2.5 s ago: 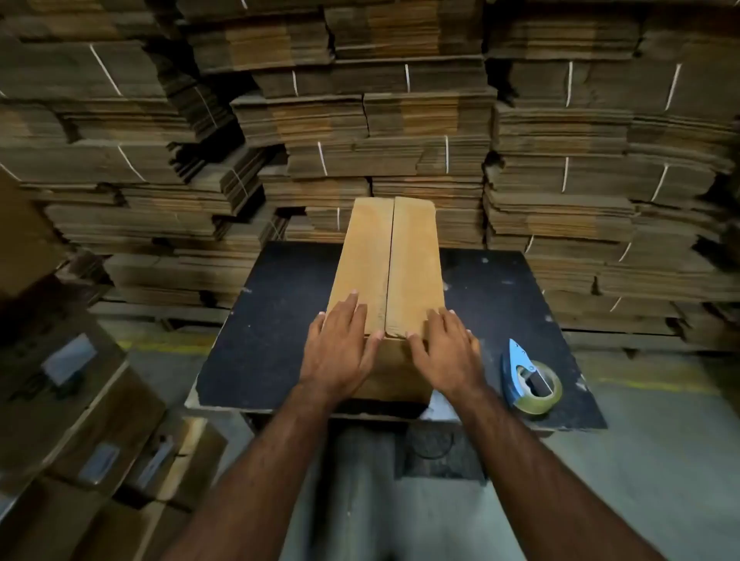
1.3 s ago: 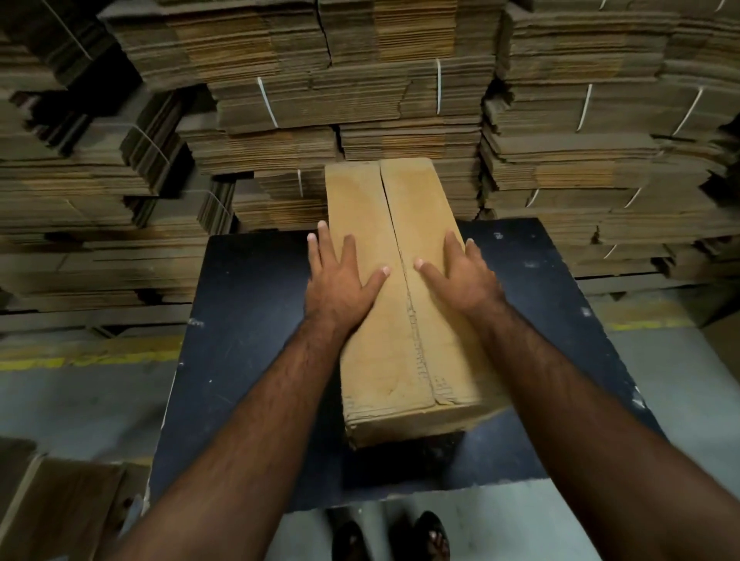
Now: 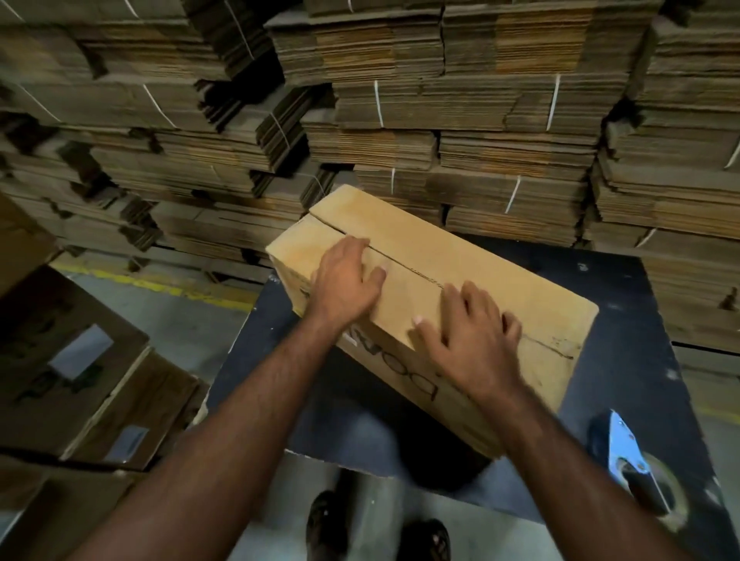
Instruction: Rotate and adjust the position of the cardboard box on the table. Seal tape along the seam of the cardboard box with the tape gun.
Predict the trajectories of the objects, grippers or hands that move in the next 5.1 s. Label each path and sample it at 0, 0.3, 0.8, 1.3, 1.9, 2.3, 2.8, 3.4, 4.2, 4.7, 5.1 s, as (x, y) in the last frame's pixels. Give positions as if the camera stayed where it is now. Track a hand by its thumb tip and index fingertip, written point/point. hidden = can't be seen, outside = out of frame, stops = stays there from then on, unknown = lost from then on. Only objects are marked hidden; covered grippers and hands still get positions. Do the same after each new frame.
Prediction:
brown cardboard box: (422, 312) (419, 304) (408, 300) (393, 306) (401, 307) (402, 311) (418, 316) stops
blue tape gun with tape roll: (636, 477) (636, 477) (636, 477) (636, 477) (636, 477) (635, 475) (654, 443) (570, 460) (498, 372) (479, 284) (418, 244)
left hand: (385, 264)/(367, 236) (355, 261)/(344, 232) (341, 296)/(348, 269) (329, 290)/(320, 255) (381, 329)/(364, 282) (452, 391)/(444, 314) (454, 403)/(445, 314) (532, 352)/(530, 401) (465, 327)/(453, 328) (440, 244)/(430, 248) (378, 207)/(383, 206)
right hand: (419, 317)/(446, 285) (419, 317)/(447, 285) (363, 296)/(388, 270) (508, 316)/(545, 298) (644, 378)/(633, 382) (593, 478)/(636, 478) (668, 458)/(693, 443) (539, 489)/(577, 426) (461, 415)/(509, 331) (451, 325)/(493, 241) (392, 279)/(423, 207)

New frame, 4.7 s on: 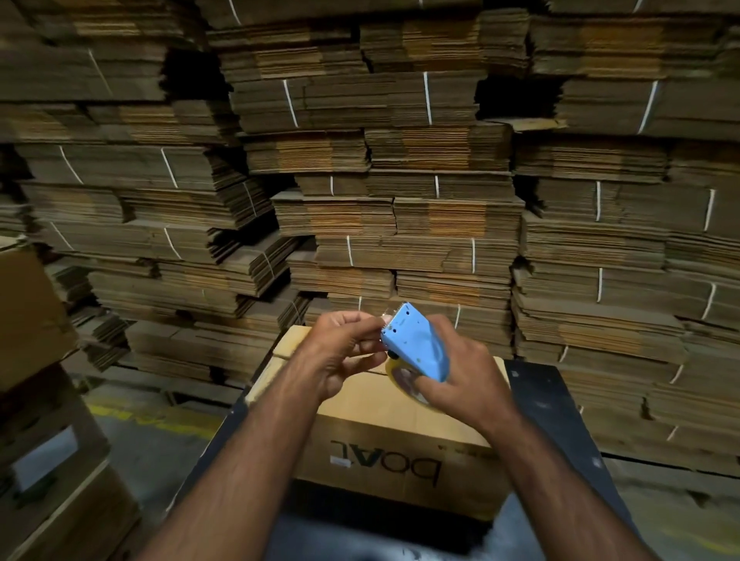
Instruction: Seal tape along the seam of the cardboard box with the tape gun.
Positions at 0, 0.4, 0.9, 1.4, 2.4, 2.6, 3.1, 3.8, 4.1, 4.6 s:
blue tape gun with tape roll: (416, 349) (383, 333) (356, 316) (338, 335) (327, 352) (325, 353) (323, 352) (322, 351) (351, 358) (348, 365)
left hand: (391, 322)/(387, 327) (356, 307)/(358, 308) (303, 286)/(302, 289) (268, 316)/(267, 322) (274, 356)/(272, 363) (268, 354)/(255, 353) (279, 361)/(279, 366) (294, 373)/(282, 340) (293, 374)/(284, 341) (316, 388)/(305, 357)
right hand: (401, 372)/(421, 323) (365, 351)/(383, 308) (335, 330)/(348, 300) (326, 348)/(333, 314) (311, 354)/(316, 337) (309, 356)/(313, 337) (312, 354)/(314, 335) (308, 353)/(301, 328) (341, 359)/(330, 336) (341, 367)/(332, 345)

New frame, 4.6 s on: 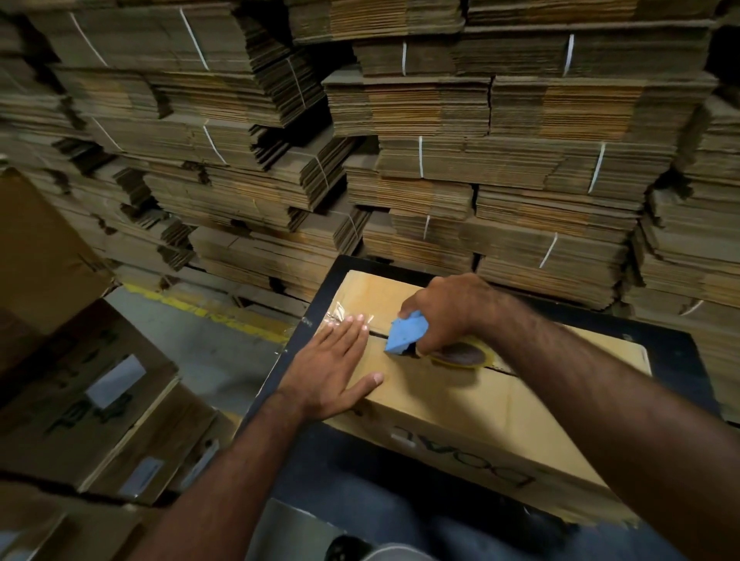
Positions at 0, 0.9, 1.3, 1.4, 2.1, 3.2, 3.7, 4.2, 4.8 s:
brown cardboard box: (468, 387) (468, 387) (468, 387) (468, 387) (468, 387) (468, 387) (468, 387) (449, 376) (477, 381)
blue tape gun with tape roll: (421, 339) (411, 333) (413, 332) (413, 331) (497, 360) (498, 363) (557, 386) (533, 370) (597, 390)
left hand: (379, 372)/(365, 322) (375, 316)/(350, 276) (370, 322)/(355, 286) (369, 326)/(351, 289) (391, 355)/(371, 299) (471, 438)/(453, 340) (471, 442)/(452, 337) (500, 449)/(485, 336) (510, 454)/(490, 337)
right hand: (413, 350)/(401, 311) (402, 344)/(390, 301) (405, 343)/(391, 301) (408, 340)/(389, 299) (496, 368)/(465, 321) (495, 371)/(466, 323) (557, 398)/(522, 343) (534, 380)/(501, 331) (596, 401)/(555, 343)

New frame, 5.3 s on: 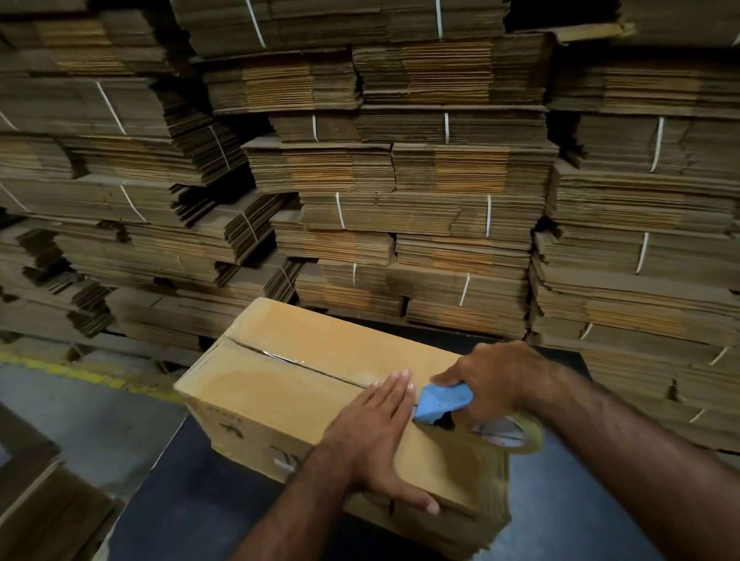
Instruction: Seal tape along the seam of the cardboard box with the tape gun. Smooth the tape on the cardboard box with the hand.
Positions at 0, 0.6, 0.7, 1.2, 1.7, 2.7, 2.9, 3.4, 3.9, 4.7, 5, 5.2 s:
blue tape gun with tape roll: (458, 408) (526, 434) (528, 433) (527, 434) (526, 433) (571, 459) (587, 462) (569, 461) (563, 453) (553, 524) (544, 531) (541, 531)
left hand: (438, 500)/(417, 380) (484, 528)/(461, 396) (501, 532)/(473, 401) (428, 443)/(376, 360) (501, 533)/(466, 402) (532, 519)/(510, 413) (529, 522)/(509, 414) (529, 535)/(524, 432) (528, 542)/(524, 425) (537, 522)/(524, 413) (538, 525)/(513, 426) (537, 527)/(512, 434)
right hand: (451, 411)/(422, 370) (525, 453)/(487, 392) (527, 452)/(488, 392) (528, 448)/(491, 390) (527, 453)/(489, 393) (570, 471)/(532, 406) (589, 479)/(554, 407) (571, 469)/(529, 416) (567, 462)/(529, 428) (530, 542)/(545, 500) (517, 537)/(529, 491) (524, 530)/(533, 516)

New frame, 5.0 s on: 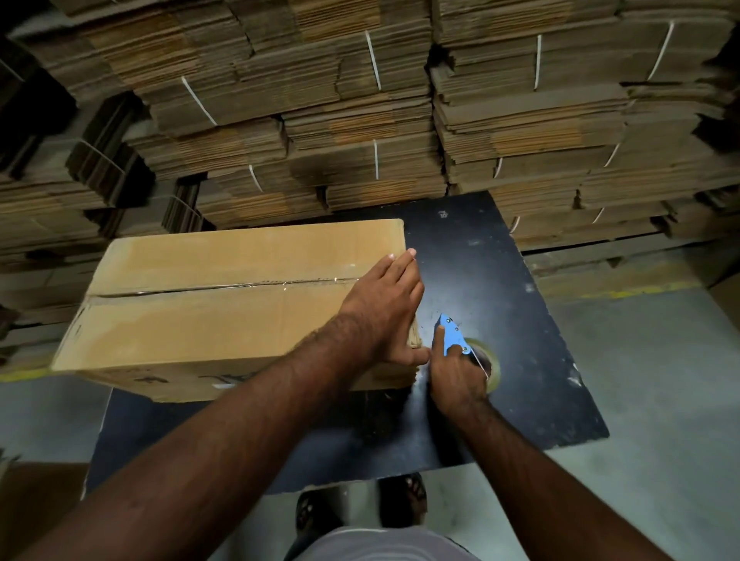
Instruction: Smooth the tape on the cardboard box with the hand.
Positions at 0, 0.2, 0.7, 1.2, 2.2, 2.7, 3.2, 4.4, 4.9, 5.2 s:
brown cardboard box: (245, 308) (245, 308) (245, 308) (245, 308) (245, 308) (245, 308) (245, 308) (284, 285) (274, 316) (290, 305)
blue tape gun with tape roll: (462, 349) (461, 350) (463, 339) (469, 365) stops
left hand: (435, 351)/(410, 276) (436, 352)/(411, 285) (435, 350)/(413, 322) (409, 350)/(379, 270) (70, 311)/(63, 285) (77, 314)/(99, 307) (69, 317)/(73, 304) (217, 296)/(192, 265) (187, 450)/(167, 377) (185, 459)/(177, 409)
right hand: (440, 362)/(445, 324) (444, 355)/(452, 342) (446, 359)/(452, 328) (393, 261)/(404, 247) (83, 331)/(92, 285) (81, 332)/(95, 291) (144, 296)/(163, 258) (308, 301)/(334, 273) (269, 402)/(313, 344) (280, 441)/(298, 384)

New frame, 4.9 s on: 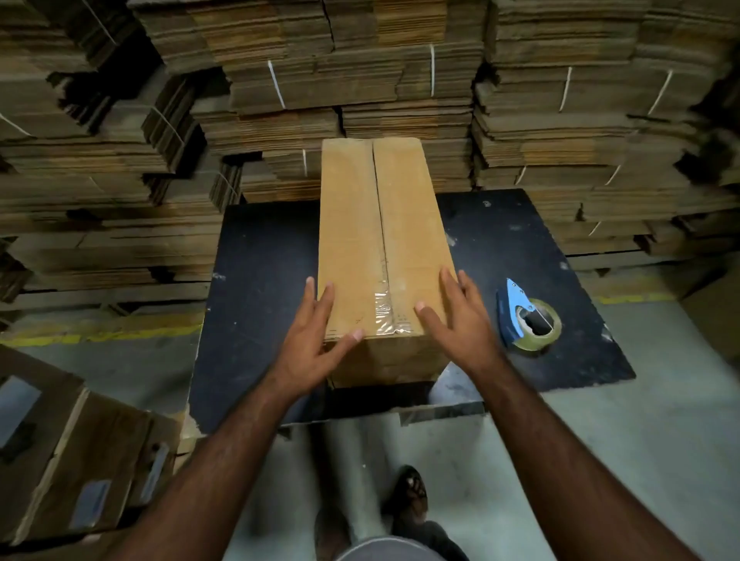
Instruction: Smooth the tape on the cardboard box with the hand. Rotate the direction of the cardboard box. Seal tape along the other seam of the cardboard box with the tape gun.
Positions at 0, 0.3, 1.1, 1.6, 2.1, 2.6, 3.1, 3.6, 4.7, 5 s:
blue tape gun with tape roll: (526, 317) (526, 317) (526, 317) (526, 315) (555, 298) (535, 279) (423, 308) (427, 295) (485, 298) (474, 299)
left hand: (363, 330)/(330, 281) (348, 344)/(342, 305) (446, 343)/(430, 295) (436, 361)/(430, 291) (444, 311)/(425, 288) (458, 276)/(449, 275) (431, 293)/(414, 302) (365, 252)/(382, 286) (411, 272)/(414, 281) (371, 289)/(373, 294)
right hand: (419, 303)/(446, 265) (425, 335)/(438, 293) (533, 307)/(534, 308) (512, 340)/(522, 326) (574, 333)/(561, 285) (543, 281)/(545, 259) (426, 335)/(432, 292) (442, 330)/(429, 269) (498, 332)/(480, 272) (489, 330)/(468, 276)

